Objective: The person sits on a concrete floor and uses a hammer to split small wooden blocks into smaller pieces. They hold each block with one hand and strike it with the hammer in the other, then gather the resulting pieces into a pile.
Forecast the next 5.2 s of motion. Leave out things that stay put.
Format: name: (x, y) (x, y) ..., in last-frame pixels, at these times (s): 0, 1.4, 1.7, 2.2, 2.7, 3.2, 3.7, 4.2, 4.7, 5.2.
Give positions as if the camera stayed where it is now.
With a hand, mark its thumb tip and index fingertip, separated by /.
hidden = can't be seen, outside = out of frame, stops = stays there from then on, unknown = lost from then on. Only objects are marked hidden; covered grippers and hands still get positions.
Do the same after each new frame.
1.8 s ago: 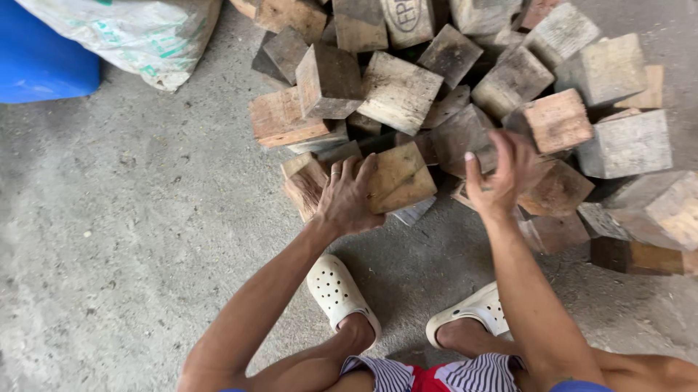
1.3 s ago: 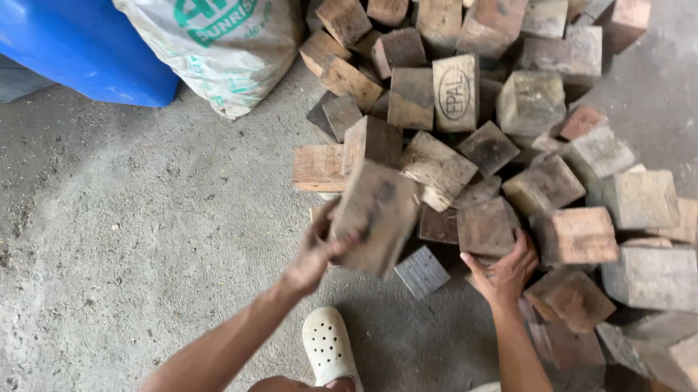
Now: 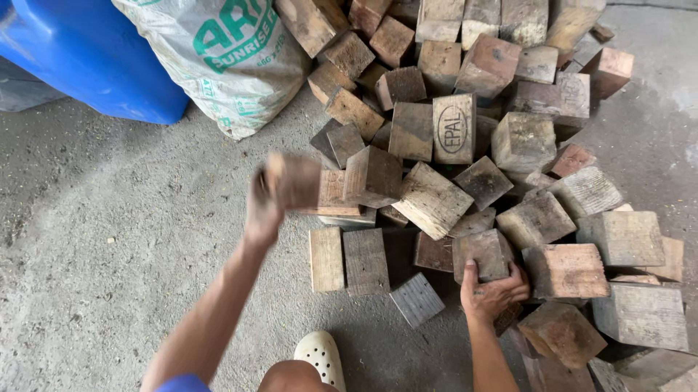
long salmon-coloured block: (335, 194) (288, 204) (312, 24) hidden hidden hidden hidden hidden hidden hidden
dark brown wooden block: (372, 176) (372, 176) (372, 176) (376, 191) (348, 208) hidden hidden hidden hidden hidden
small grey-brown block: (346, 143) (346, 143) (346, 143) (346, 143) (346, 143) (349, 148) (352, 154) (339, 13) hidden hidden
large pale rough block: (433, 200) (433, 200) (433, 200) (433, 200) (433, 200) (433, 200) (433, 200) (433, 200) (433, 200) (441, 218)
left hand: (293, 179)/(279, 162) (293, 221)/(264, 198) (317, 49)/(258, 25) (365, 220)/(376, 168) (350, 205)/(314, 183) (384, 163)/(359, 114) (358, 180)/(334, 133) (357, 35)/(304, 21) (404, 230)/(399, 161) (406, 225)/(440, 182)

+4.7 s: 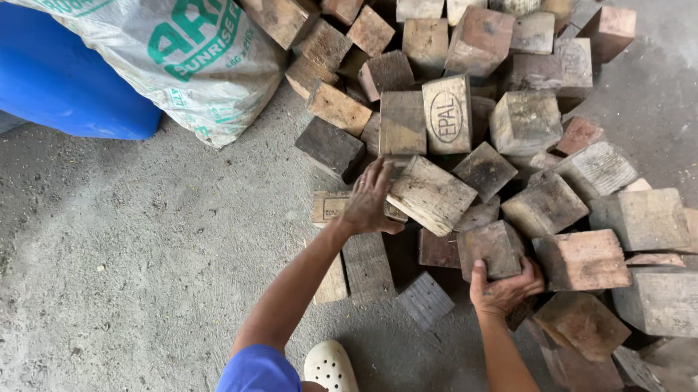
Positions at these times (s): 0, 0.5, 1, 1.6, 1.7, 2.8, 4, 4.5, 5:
large pale rough block: (432, 195) (440, 214) hidden hidden hidden hidden hidden hidden hidden
left hand: (402, 232)/(390, 159) (403, 226)/(436, 178) (338, 13)/outside (421, 186)/(388, 131) (423, 180)/(381, 127) unknown

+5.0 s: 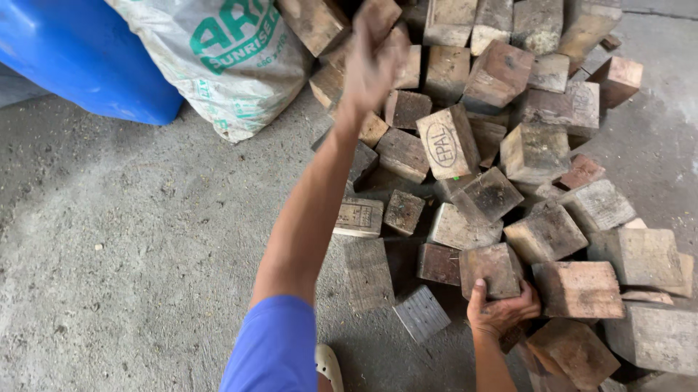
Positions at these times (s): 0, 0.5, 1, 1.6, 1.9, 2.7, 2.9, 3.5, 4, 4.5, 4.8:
long grey weathered block: (368, 273) (368, 268) (363, 265) (390, 11) hidden hidden hidden hidden hidden hidden hidden
tan block with rectangular stamp: (359, 217) (359, 217) (359, 217) (359, 217) (359, 217) (360, 239) (375, 188) hidden hidden hidden hidden
blue-grey square block: (421, 315) (421, 315) (421, 315) (421, 315) (421, 315) (421, 315) (421, 315) (421, 315) (424, 309) (418, 295) outside
left hand: (398, 52)/(370, 19) (388, 282)/(334, 246) (387, 297)/(333, 254) (353, 32)/(306, 38) (415, 151)/(397, 91) (357, 250)/(333, 223) (370, 192)/(354, 174) (421, 281)/(419, 226) (407, 344)/(413, 277) (405, 311)/(412, 257) (433, 50)/outside

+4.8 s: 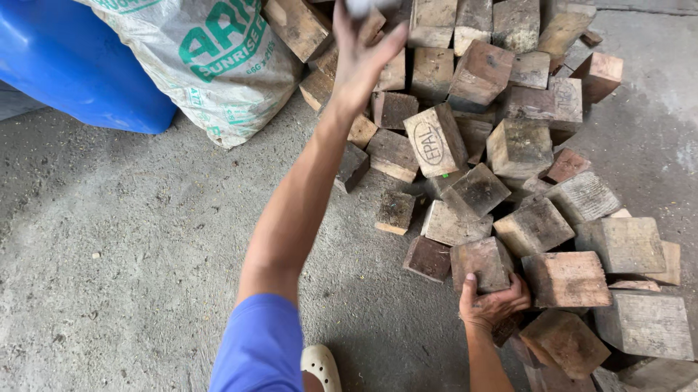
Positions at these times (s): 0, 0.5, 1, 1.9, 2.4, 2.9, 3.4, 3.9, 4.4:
dark stained square block: (474, 193) (474, 193) (474, 193) (474, 193) (474, 193) (474, 193) (474, 193) (480, 186) (424, 170)
left hand: (408, 55)/(355, 7) (409, 289)/(425, 230) (422, 283)/(425, 228) (419, 274)/(430, 221) (397, 226)/(409, 198) unknown

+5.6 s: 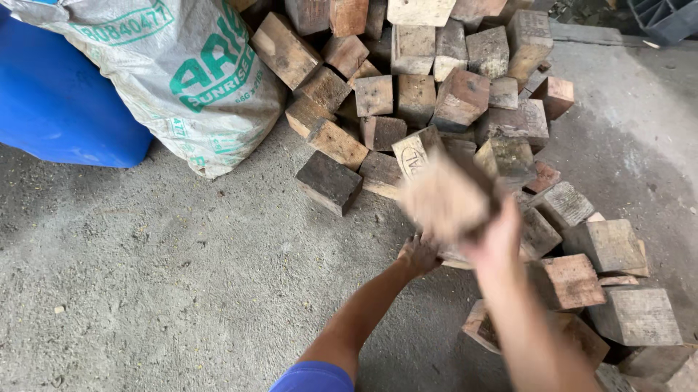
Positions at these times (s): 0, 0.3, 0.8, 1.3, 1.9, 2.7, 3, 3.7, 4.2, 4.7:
whitish rectangular block: (455, 256) (457, 239) (460, 245) (397, 137) hidden hidden hidden hidden hidden hidden
pink-orange block with dark smudge: (569, 282) (570, 282) (570, 282) (557, 283) (562, 283) (454, 77) hidden hidden hidden hidden
large light grey block: (637, 316) (637, 316) (637, 316) (637, 316) (637, 316) (637, 316) (637, 316) (635, 324) (498, 241) hidden
orange-brown wooden cube: (580, 340) (580, 340) (580, 340) (580, 340) (580, 340) (580, 340) (580, 340) (580, 340) (580, 340) (415, 233)
left hand: (446, 261)/(443, 228) (445, 258)/(445, 225) (447, 272)/(442, 219) (379, 162)/(386, 151) (452, 269)/(455, 226) (414, 264)/(418, 243) (412, 263)/(418, 246) (408, 262)/(413, 244) (403, 257)/(408, 241) (399, 259)/(393, 227)
right hand: (508, 188)/(475, 175) (480, 61)/(470, 52) (510, 283)/(558, 263) (521, 291)/(551, 266) (527, 275)/(576, 262) (574, 140)/(534, 130) (481, 220)/(496, 196) (595, 315)/(651, 304) (538, 242)/(517, 223) (470, 216)/(480, 206)

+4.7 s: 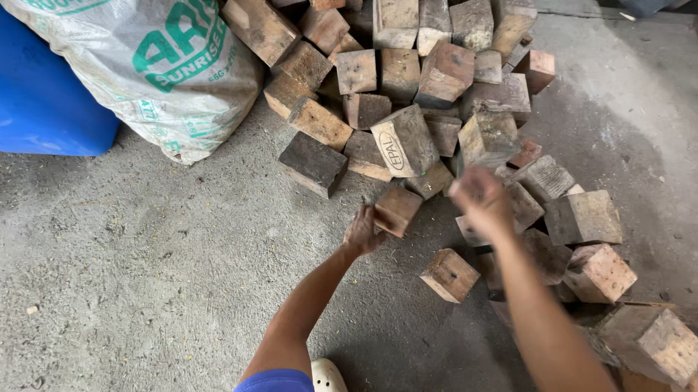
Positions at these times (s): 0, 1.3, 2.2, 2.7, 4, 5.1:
orange-brown wooden cube: (397, 210) (381, 221) (395, 292) hidden hidden hidden
large grey-beige block: (583, 218) (583, 218) (583, 218) (583, 218) (568, 230) (547, 59)
left hand: (382, 237)/(375, 206) (399, 245)/(375, 198) (383, 279)/(391, 258) (373, 250)/(369, 237) outside (496, 237)/(482, 196)
right hand: (450, 188)/(459, 178) (471, 89)/(467, 72) (414, 283)/(400, 275) (415, 163)/(406, 141) (559, 252)/(607, 230) (610, 110)/(574, 101)

